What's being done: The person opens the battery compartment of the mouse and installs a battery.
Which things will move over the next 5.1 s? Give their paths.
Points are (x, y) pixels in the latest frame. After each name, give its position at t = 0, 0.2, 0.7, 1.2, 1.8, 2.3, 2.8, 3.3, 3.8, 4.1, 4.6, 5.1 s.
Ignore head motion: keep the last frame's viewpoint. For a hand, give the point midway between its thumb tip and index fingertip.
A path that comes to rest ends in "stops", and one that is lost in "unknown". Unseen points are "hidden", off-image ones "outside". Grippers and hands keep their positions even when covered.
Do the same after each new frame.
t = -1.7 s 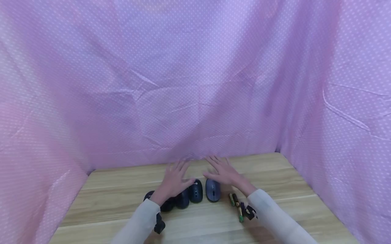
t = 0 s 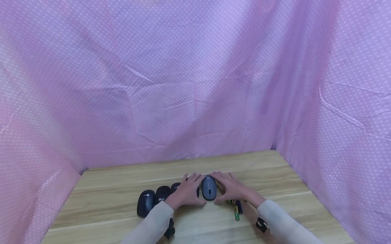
gray and black wireless mouse: (209, 188) (209, 188) (209, 189) (209, 187) (207, 178) (208, 167) (206, 163) (204, 163) (203, 162) (201, 163) (201, 167) (200, 169)
left hand: (205, 191) (205, 190) (207, 190) (209, 189) (207, 179) (204, 165) (202, 161) (200, 162) (199, 161) (197, 161) (195, 167) (196, 163)
right hand: (211, 189) (211, 189) (209, 190) (209, 188) (209, 178) (210, 166) (205, 165) (203, 165) (202, 166) (203, 166) (206, 166) (200, 178)

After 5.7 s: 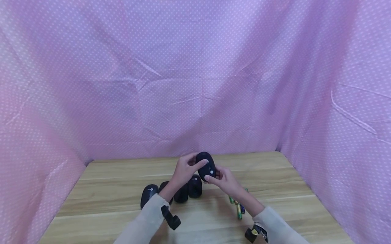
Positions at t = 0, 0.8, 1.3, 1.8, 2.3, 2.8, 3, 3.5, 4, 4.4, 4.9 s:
gray and black wireless mouse: (206, 167) (204, 166) (204, 165) (205, 165) (204, 165) (198, 164) (196, 164) (192, 165) (191, 167) (192, 167) (194, 169)
black battery cover: hidden hidden hidden (206, 176) (206, 176) (210, 178) (210, 175) (218, 169) (231, 170) (237, 174) (240, 176)
left hand: (204, 159) (202, 158) (203, 157) (203, 156) (201, 156) (196, 156) (193, 156) (188, 158) (187, 159) (188, 159) (191, 161)
right hand: (204, 175) (201, 173) (201, 172) (200, 173) (200, 174) (205, 177) (208, 177) (218, 170) (232, 171) (239, 176) (242, 177)

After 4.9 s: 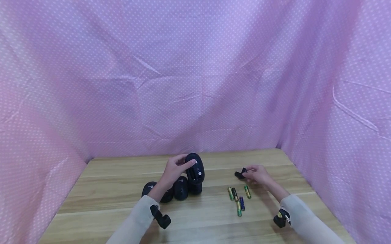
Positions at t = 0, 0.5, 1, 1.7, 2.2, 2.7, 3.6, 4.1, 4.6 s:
gray and black wireless mouse: (195, 168) (196, 170) (197, 171) (196, 171) (196, 170) (196, 171) (196, 173) (197, 174) (198, 176)
left hand: (192, 160) (193, 162) (194, 163) (193, 163) (193, 163) (193, 164) (194, 165) (195, 166) (197, 168)
right hand: (243, 175) (245, 175) (246, 175) (246, 176) (246, 175) (246, 175) (232, 183) (230, 197) (230, 197)

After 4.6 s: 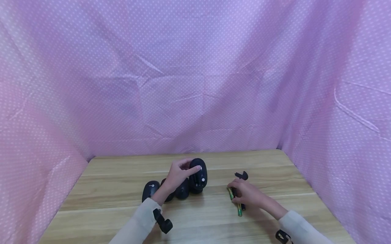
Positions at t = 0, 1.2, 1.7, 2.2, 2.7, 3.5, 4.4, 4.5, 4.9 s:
green and gold AA battery: (231, 194) (229, 193) (226, 183) (220, 178) (211, 179) (202, 181) (200, 187) (201, 186) (206, 180)
right hand: (229, 196) (227, 195) (224, 186) (218, 180) (209, 181) (199, 182) (197, 188) (197, 188) (201, 181)

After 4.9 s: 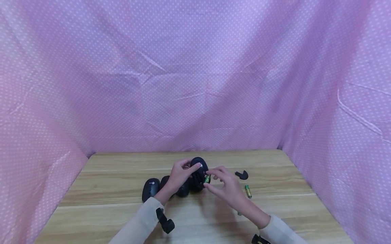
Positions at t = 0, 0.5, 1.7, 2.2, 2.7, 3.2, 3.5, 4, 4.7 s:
right hand: (203, 181) (199, 184) (199, 181) (196, 185) (199, 186) (201, 186) (203, 184) stops

